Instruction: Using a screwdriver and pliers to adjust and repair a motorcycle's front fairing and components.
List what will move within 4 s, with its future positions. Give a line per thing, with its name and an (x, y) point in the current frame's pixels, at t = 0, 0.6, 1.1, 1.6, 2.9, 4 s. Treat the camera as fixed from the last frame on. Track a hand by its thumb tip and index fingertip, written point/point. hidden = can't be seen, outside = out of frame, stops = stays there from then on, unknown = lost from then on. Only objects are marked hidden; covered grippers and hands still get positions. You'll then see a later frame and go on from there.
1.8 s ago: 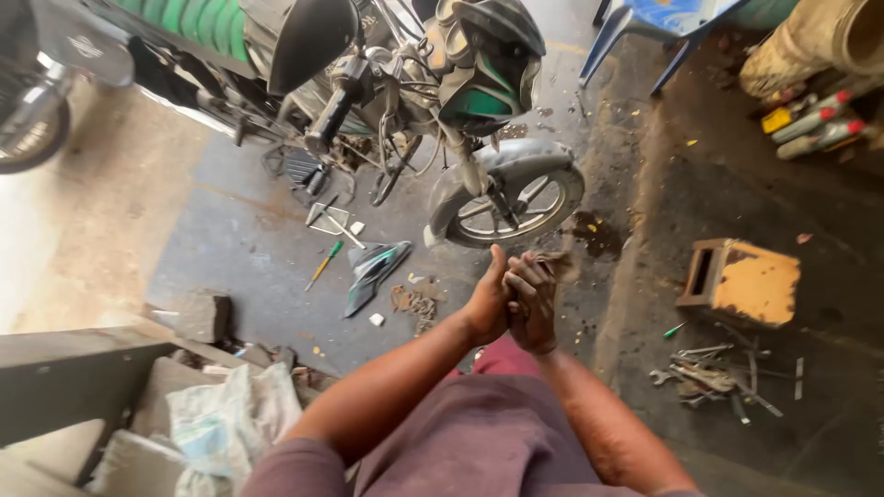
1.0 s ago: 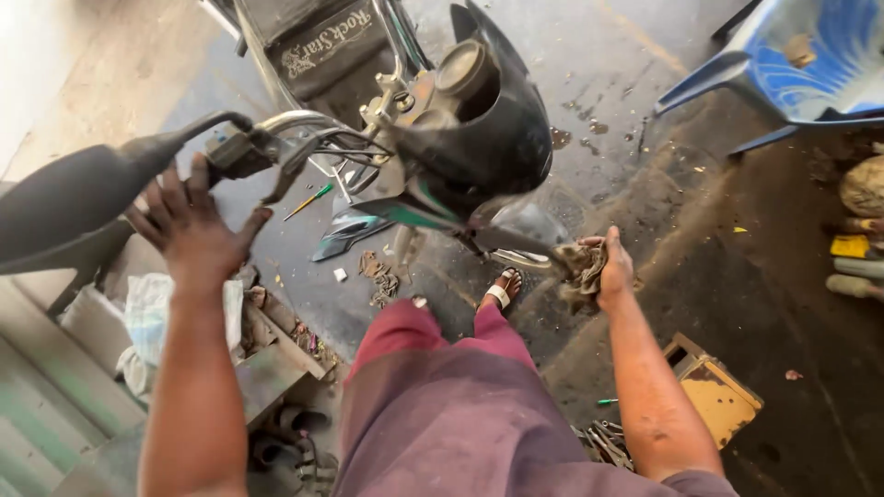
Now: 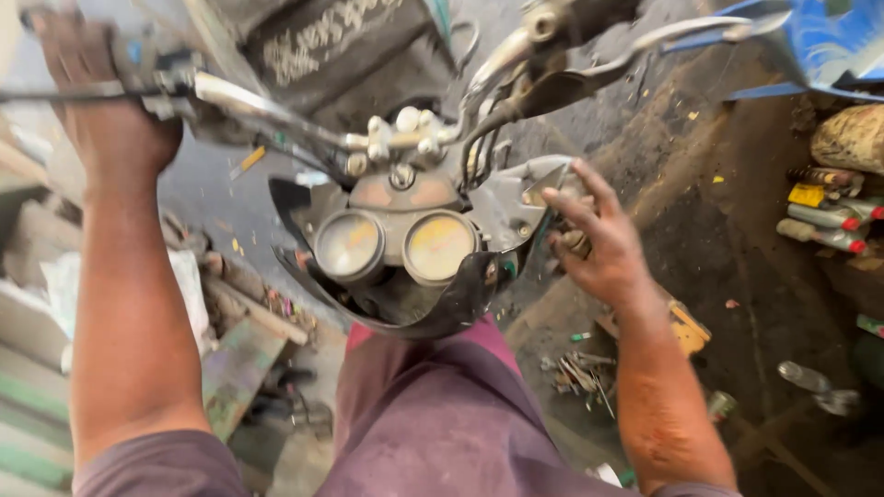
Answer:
dirty brown rag: (570, 237) (552, 256) (553, 253) (553, 256) (532, 265) outside
motorcycle handlebar with black front fairing: (401, 248) (383, 237) (383, 240) (382, 234) (419, 250) hidden
left hand: (167, 98)/(112, 42) (474, 242)/(497, 223) (494, 249)/(517, 215) (490, 247)/(514, 206) (500, 245)/(521, 213) outside
right hand: (548, 239)/(560, 183) (531, 262)/(529, 233) (544, 254)/(534, 232) (536, 257)/(533, 233) (503, 268)/(532, 241) outside

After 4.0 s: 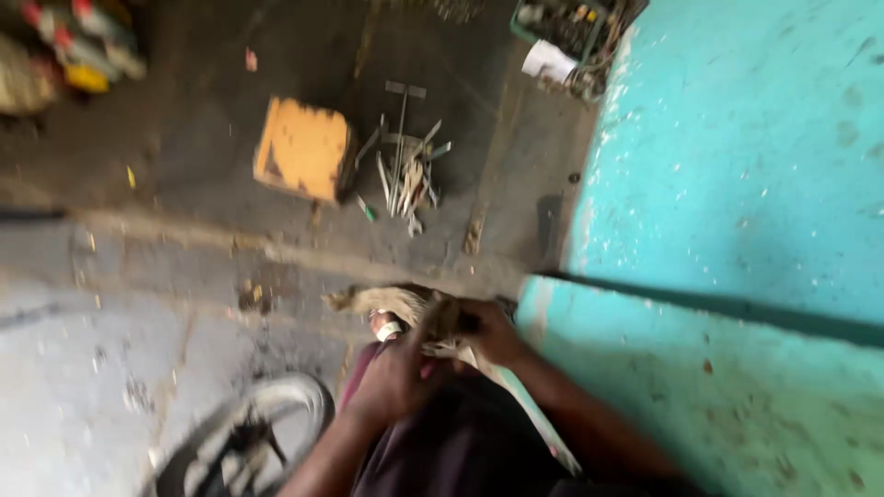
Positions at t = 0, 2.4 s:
right hand: (448, 333)/(451, 330) (521, 88)/(515, 82)

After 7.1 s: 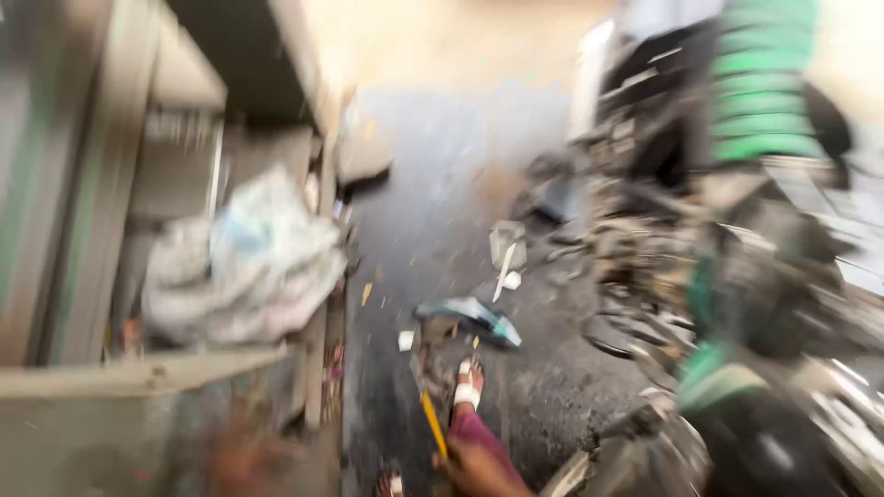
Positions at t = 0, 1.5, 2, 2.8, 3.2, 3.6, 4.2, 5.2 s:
yellow screwdriver with green handle: (434, 422) outside outside outside outside hidden hidden outside
motorcycle handlebar with black front fairing: (773, 414) (773, 414) (773, 414) (773, 414) (778, 448) (770, 443) (745, 450) (690, 437)
right hand: (437, 457)/(448, 453) outside outside outside outside outside outside outside

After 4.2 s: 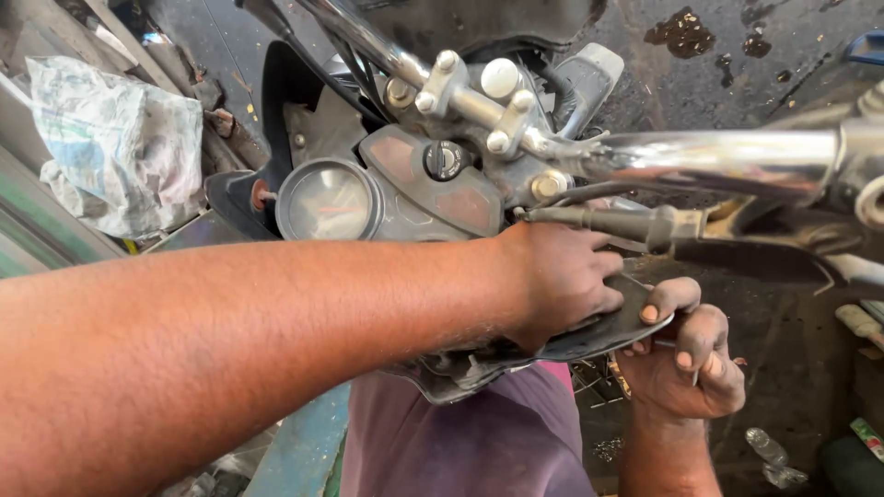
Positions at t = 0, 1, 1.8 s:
left hand: (544, 330)/(594, 307) (524, 302)/(578, 282) (584, 478)/(597, 462)
right hand: (717, 361)/(683, 374) (570, 390)/(567, 381) outside

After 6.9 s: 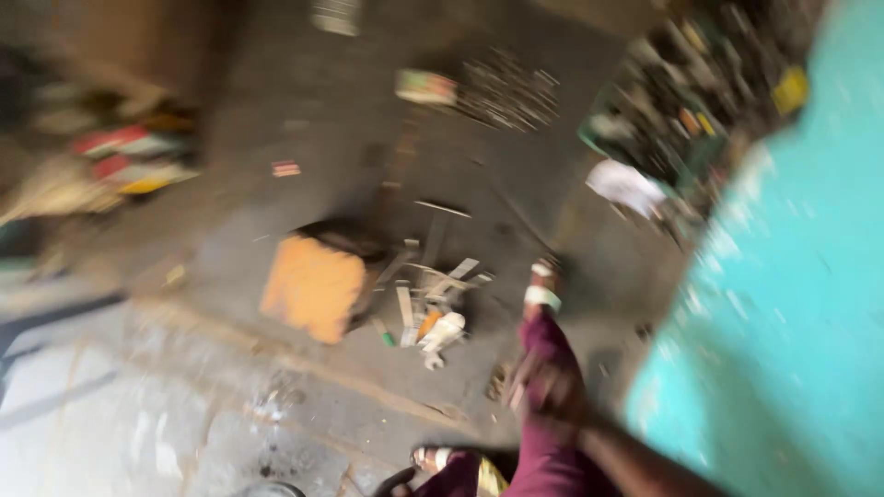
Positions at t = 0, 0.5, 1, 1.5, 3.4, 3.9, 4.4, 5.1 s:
right hand: (528, 380)/(538, 377) outside outside outside unknown

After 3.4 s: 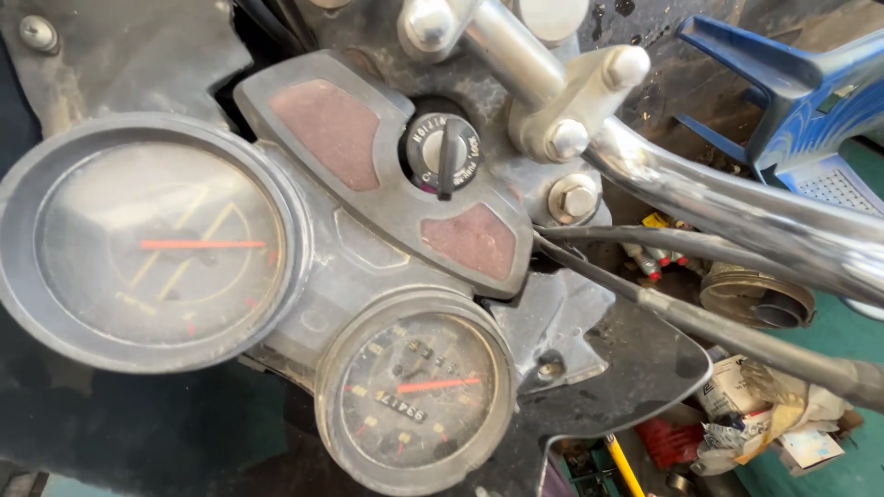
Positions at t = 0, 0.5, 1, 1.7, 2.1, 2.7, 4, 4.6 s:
yellow screwdriver with green handle: hidden (608, 463) (590, 482) (608, 492) (582, 477) outside outside (635, 491)

